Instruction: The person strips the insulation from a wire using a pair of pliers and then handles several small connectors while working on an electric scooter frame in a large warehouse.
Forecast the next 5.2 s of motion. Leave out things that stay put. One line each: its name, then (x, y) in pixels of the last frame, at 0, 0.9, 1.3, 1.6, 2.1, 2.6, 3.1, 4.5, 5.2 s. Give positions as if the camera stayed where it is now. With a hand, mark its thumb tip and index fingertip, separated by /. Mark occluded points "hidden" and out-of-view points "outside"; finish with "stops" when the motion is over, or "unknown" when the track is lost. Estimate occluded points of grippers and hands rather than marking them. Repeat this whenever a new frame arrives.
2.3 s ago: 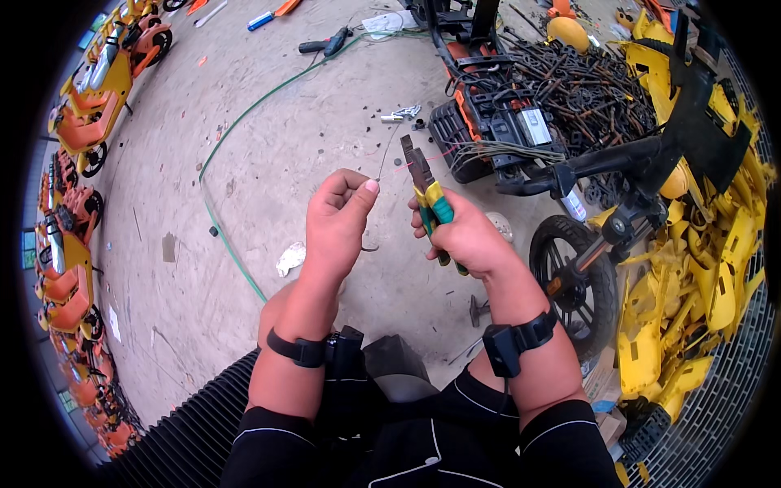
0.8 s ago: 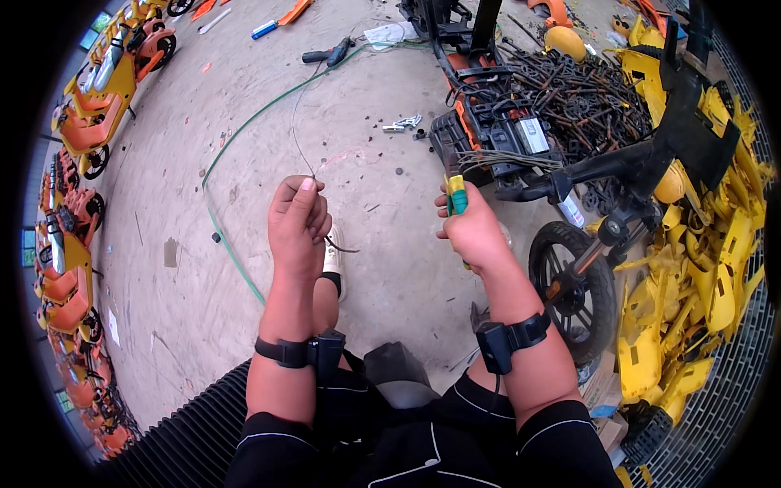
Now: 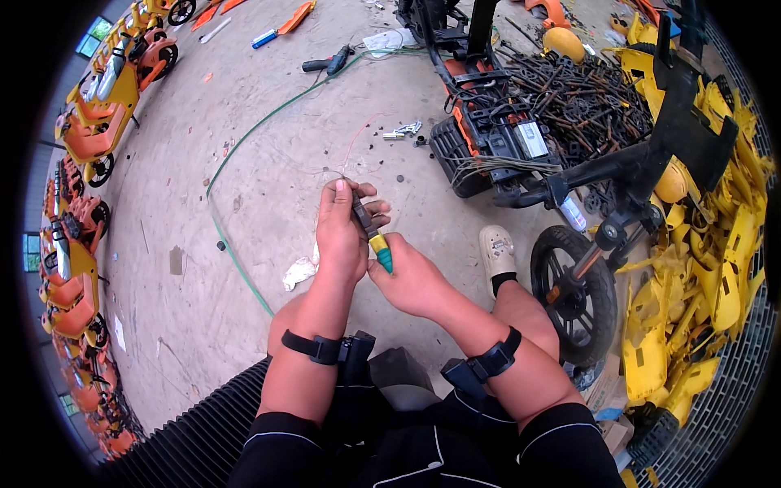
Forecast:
green and yellow pliers: (377, 242) (389, 316) (388, 321) (388, 306) (388, 282) (393, 258) (403, 236) (412, 214) (418, 213)
thin dark wire: (343, 181) (427, 219) (436, 222) (437, 228) (355, 176) (327, 184) (328, 175) (379, 183) (384, 185)
left hand: (339, 182)/(355, 188) (422, 226)/(423, 240) (431, 227)/(430, 242) (433, 236)/(430, 246) (356, 180)/(370, 191) (329, 182)/(346, 189) (330, 185)/(342, 179) (373, 188)/(375, 185) (379, 190)/(381, 189)
right hand: (370, 268)/(386, 250) (456, 179)/(439, 181) (458, 176)/(446, 182) (458, 179)/(451, 185) (420, 245)/(422, 212) (382, 274)/(389, 257) (403, 278)/(393, 244) (410, 258)/(399, 222) (421, 252)/(411, 223)

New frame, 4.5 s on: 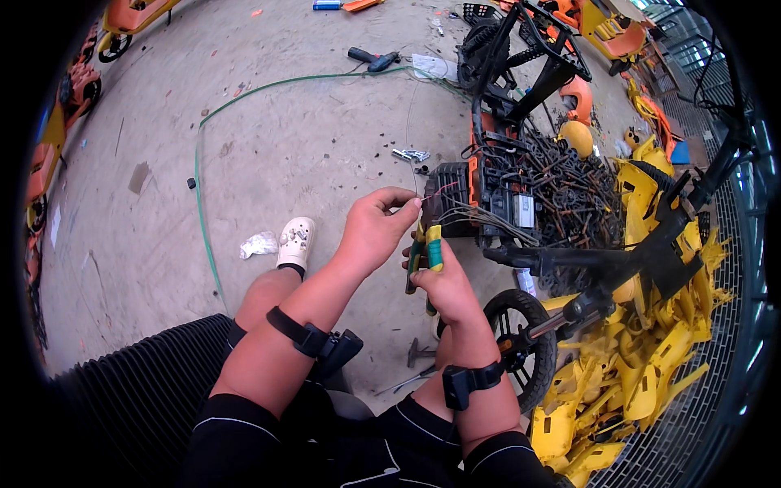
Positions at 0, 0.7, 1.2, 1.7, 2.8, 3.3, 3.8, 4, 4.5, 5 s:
green and yellow pliers: (431, 238) (434, 239) (438, 237) (470, 233) (420, 251) (427, 244) (427, 240) (425, 240) (428, 242) (435, 242)
thin dark wire: (421, 200) (423, 204) (417, 202) (406, 203) (389, 190) (407, 208) (406, 207) (404, 207) (402, 207) (397, 212)
left hand: (417, 202)/(414, 200) (420, 207)/(416, 205) (415, 206)/(411, 208) (407, 205)/(401, 210) (389, 194)/(390, 194) (408, 214)/(405, 214) (406, 209)/(405, 211) (403, 211)/(402, 212) (403, 212)/(399, 216) (398, 216)/(393, 220)
right hand: (416, 276)/(415, 240) (424, 274)/(422, 245) (434, 271)/(432, 244) (458, 266)/(458, 238) (413, 294)/(408, 259) (420, 284)/(415, 250) (422, 277)/(416, 246) (423, 277)/(414, 249) (422, 279)/(416, 249) (429, 274)/(427, 243)

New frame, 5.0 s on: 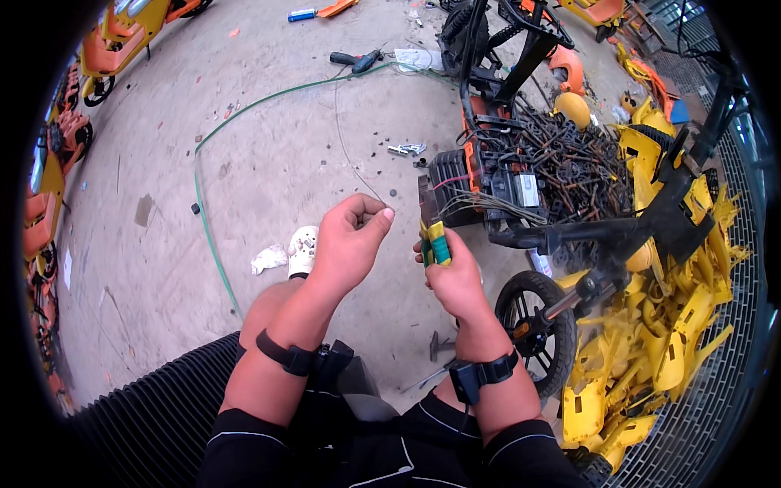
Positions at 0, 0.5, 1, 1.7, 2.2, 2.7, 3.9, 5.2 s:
green and yellow pliers: (433, 233) (432, 238) (476, 240) (409, 250) (440, 232) (435, 240) stops
thin dark wire: (388, 209) (377, 218) (301, 263) (351, 197) (364, 197) (374, 202) (368, 208) (377, 219)
left hand: (389, 212)/(386, 217) (376, 221)/(373, 226) (293, 209)/(299, 214) (345, 197)/(351, 203) (362, 197)/(366, 205) (370, 201)/(372, 209) (365, 205)/(365, 212) (375, 219)/(375, 226)
right hand: (432, 267)/(426, 235) (429, 273)/(425, 239) (455, 268)/(453, 248) (402, 296)/(389, 258) (435, 278)/(416, 240) (433, 289)/(411, 249) (430, 277)/(413, 247) (429, 279)/(413, 247)

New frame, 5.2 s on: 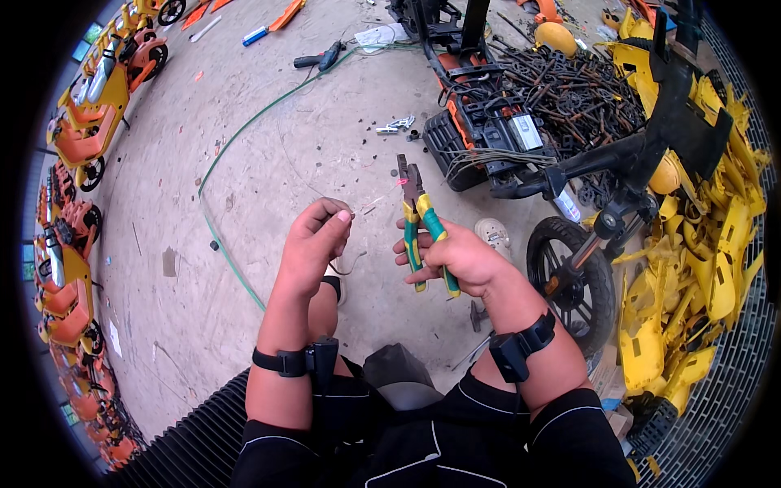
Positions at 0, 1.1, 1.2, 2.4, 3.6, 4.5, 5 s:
green and yellow pliers: (419, 212) (426, 200) (427, 200) (430, 209) (400, 222) stops
thin dark wire: (349, 211) (333, 210) (333, 209) (264, 224) (330, 217) (339, 225) (342, 227)
left hand: (345, 213)/(350, 219) (333, 210)/(332, 217) (334, 210)/(333, 217) (256, 222)/(261, 225) (326, 214)/(328, 219) (337, 228)/(340, 231) (340, 228)/(342, 232)
right hand: (422, 257)/(402, 227) (433, 237)/(419, 213) (434, 237)/(420, 212) (428, 251)/(416, 221) (410, 276)/(383, 238) (412, 271)/(393, 243) (409, 269)/(393, 244)

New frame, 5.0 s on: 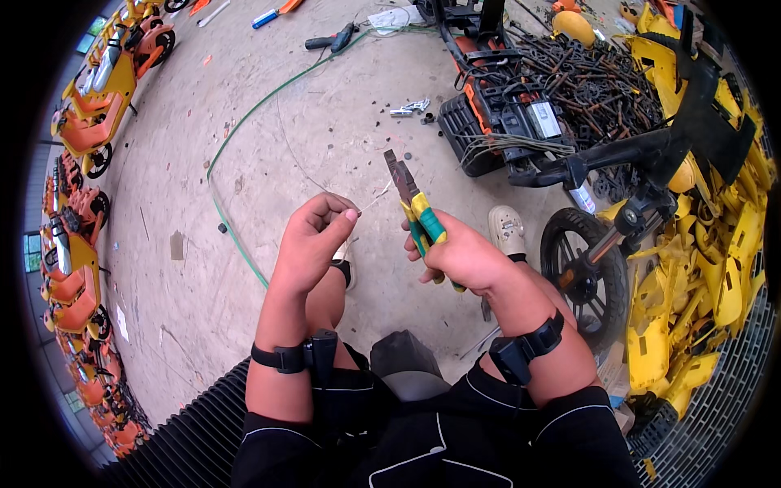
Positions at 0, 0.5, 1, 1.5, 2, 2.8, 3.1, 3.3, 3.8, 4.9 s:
green and yellow pliers: (416, 209) (455, 185) (428, 222) (421, 231) (425, 228) (429, 223) (430, 221) (430, 219) (431, 216) (453, 198)
thin dark wire: (354, 211) (345, 216) (328, 192) (333, 190) (341, 202) (341, 211) (341, 217) (341, 222) (348, 225) (304, 196)
left hand: (352, 213)/(354, 217) (342, 217)/(341, 222) (331, 197)/(330, 193) (336, 197)/(334, 190) (343, 209)/(342, 202) (349, 216)/(349, 210) (354, 220)/(355, 214) (359, 226)/(359, 218) (360, 227)/(359, 217) (301, 196)/(304, 197)
right hand: (424, 257)/(407, 230) (448, 228)/(436, 205) (440, 268)/(419, 240) (438, 276)/(415, 252) (443, 277)/(417, 249) (441, 271)/(420, 244) (441, 270)/(423, 242) (439, 268)/(423, 243) (442, 259)/(425, 242) (456, 240)/(441, 215)

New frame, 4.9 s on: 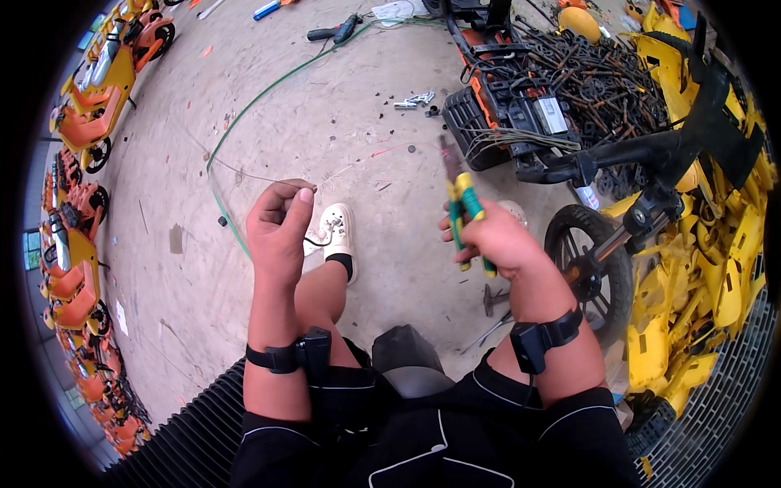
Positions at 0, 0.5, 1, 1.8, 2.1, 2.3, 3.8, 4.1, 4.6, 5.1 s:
green and yellow pliers: (461, 193) (422, 210) (432, 198) (438, 198) (441, 195) (451, 188) (504, 184) (457, 193) (441, 197) (432, 187)
thin dark wire: (309, 189) (343, 182) (360, 185) (363, 194) (356, 194) (348, 196) (240, 196) (272, 175) (301, 169) (370, 165)
left hand: (306, 190)/(309, 190) (340, 181)/(344, 183) (360, 188)/(362, 188) (363, 195)/(364, 195) (355, 198)/(355, 198) (346, 200)/(346, 203) (234, 189)/(243, 187) (266, 174)/(276, 173) (294, 163)/(306, 162) (360, 155)/(369, 154)
right hand: (464, 236)/(448, 210) (435, 266)/(407, 222) (443, 259)/(416, 212) (449, 242)/(430, 215) (456, 236)/(438, 207) (465, 232)/(446, 201) (490, 221)/(485, 190) (452, 237)/(443, 209) (446, 242)/(427, 217) (424, 207)/(421, 200)

